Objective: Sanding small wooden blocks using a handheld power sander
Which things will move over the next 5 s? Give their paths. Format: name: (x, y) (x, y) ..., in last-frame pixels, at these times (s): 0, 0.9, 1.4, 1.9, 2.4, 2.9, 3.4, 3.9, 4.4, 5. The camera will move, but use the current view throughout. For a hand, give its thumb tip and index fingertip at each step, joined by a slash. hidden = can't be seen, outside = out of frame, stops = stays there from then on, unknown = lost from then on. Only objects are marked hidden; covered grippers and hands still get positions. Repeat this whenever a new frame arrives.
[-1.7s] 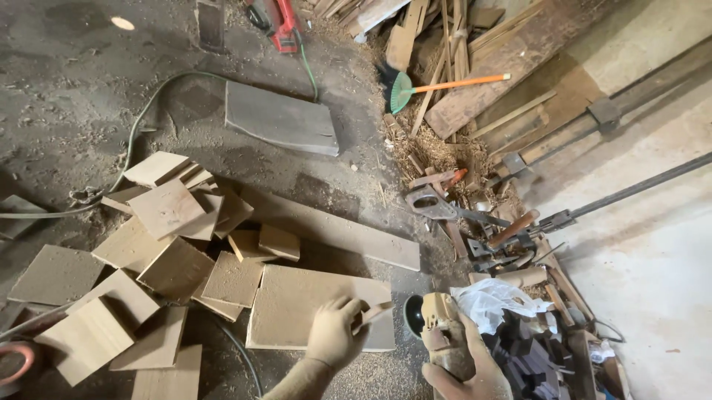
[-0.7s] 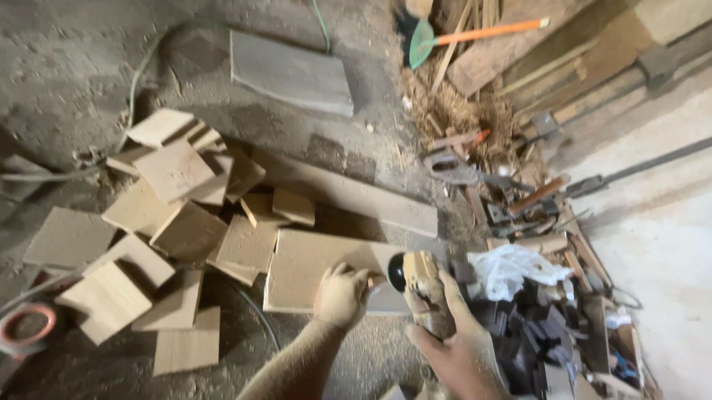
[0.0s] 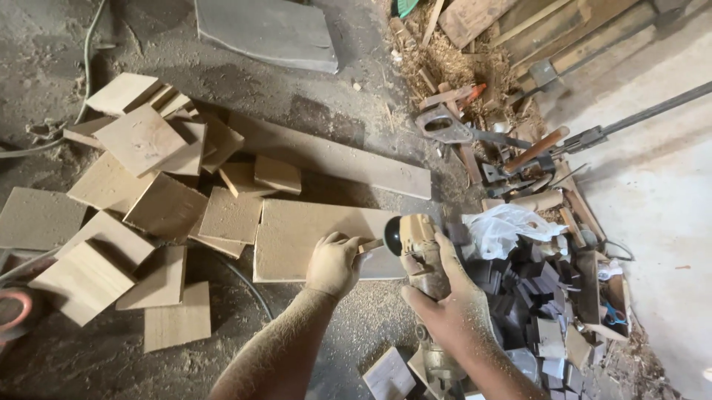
dusty handheld power sander: (426, 273) (409, 283) (457, 275) (465, 287) (440, 282) (412, 282) (417, 278) (461, 286) (467, 299) (456, 291)
small square wooden block: (367, 248) (360, 249) (375, 244) (364, 241) (365, 246) (354, 252) (357, 250) (368, 249) (363, 248) (355, 223)
left hand: (367, 253)/(365, 245) (365, 253)/(360, 250) (365, 253)/(359, 244) (355, 251)/(360, 238) (357, 254)/(358, 244) (359, 254)/(357, 248) (357, 254)/(359, 245) (357, 260)/(356, 249) (353, 252)/(357, 245) (350, 244)/(346, 236)
right hand: (408, 295)/(445, 231) (393, 301)/(423, 234) (437, 292)/(475, 232) (442, 305)/(483, 244) (420, 304)/(459, 236) (396, 305)/(419, 237) (399, 296)/(432, 231) (438, 305)/(482, 241) (448, 320)/(482, 256) (435, 314)/(477, 248)

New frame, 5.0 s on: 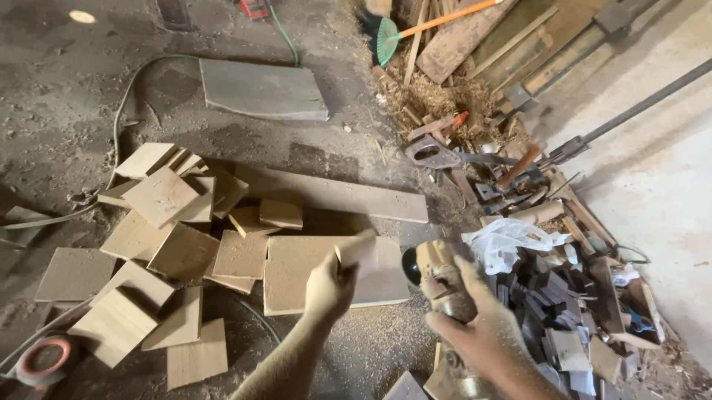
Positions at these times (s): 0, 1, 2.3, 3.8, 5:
dusty handheld power sander: (449, 298) (475, 308) (458, 306) (366, 277) (353, 286)
small square wooden block: (356, 250) (368, 236) (348, 267) (338, 267) (331, 274)
left hand: (354, 270)/(350, 263) (363, 252)/(375, 248) (356, 294)/(346, 276) (333, 293)/(335, 278) (334, 290)/(331, 290)
right hand: (432, 320)/(464, 256) (462, 337)/(483, 272) (446, 332)/(470, 271) (357, 292)/(382, 234) (346, 301)/(368, 247)

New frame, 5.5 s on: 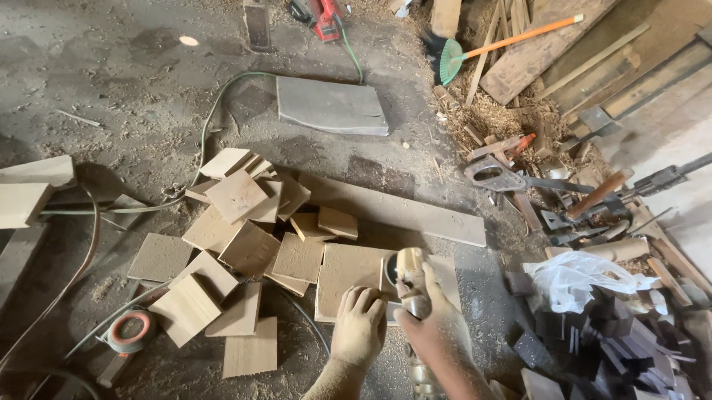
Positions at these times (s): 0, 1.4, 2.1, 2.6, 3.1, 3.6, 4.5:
dusty handheld power sander: (414, 300) (422, 292) (481, 314) (472, 315) (451, 307) (436, 294) (415, 296)
small square wooden block: (386, 281) (391, 282) (399, 272) (402, 286) (407, 286) (404, 282) (394, 288)
left hand: (385, 309)/(383, 305) (382, 317)/(379, 301) (428, 298)/(378, 241) (404, 310)/(397, 271) (420, 342)/(405, 296) (415, 349)/(405, 300) (407, 357)/(402, 311)
right hand: (404, 313)/(430, 258) (414, 305)/(438, 251) (464, 329)/(495, 271) (454, 330)/(481, 277) (436, 326)/(471, 278) (427, 309)/(456, 260) (409, 310)/(435, 257)

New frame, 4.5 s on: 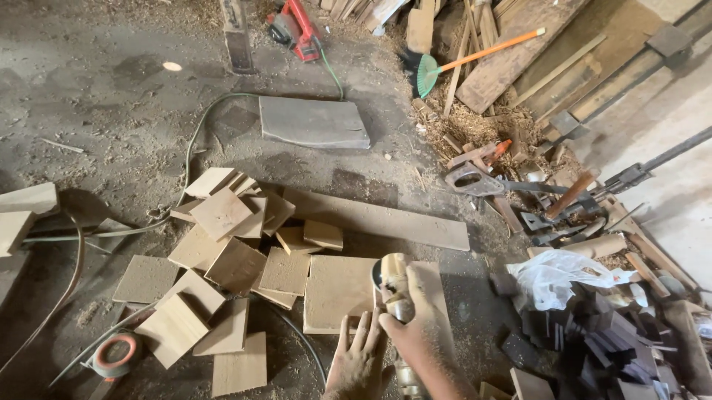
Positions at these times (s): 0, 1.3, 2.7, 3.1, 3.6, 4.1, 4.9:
dusty handheld power sander: (397, 303) (469, 308) (395, 305) (390, 316) (402, 306) (396, 303) (413, 321)
small square wooden block: (378, 298) (404, 282) (371, 298) (368, 301) (375, 298) stops
left hand: (394, 367)/(387, 320) (392, 282)/(399, 274) (387, 369)/(379, 320) (389, 365)/(378, 326) stops
right hand: (392, 318)/(415, 265) (452, 326)/(492, 281) (386, 321)/(408, 265) (384, 334)/(405, 277) (392, 320)/(417, 266) (385, 316)/(410, 262) (403, 339)/(428, 282)

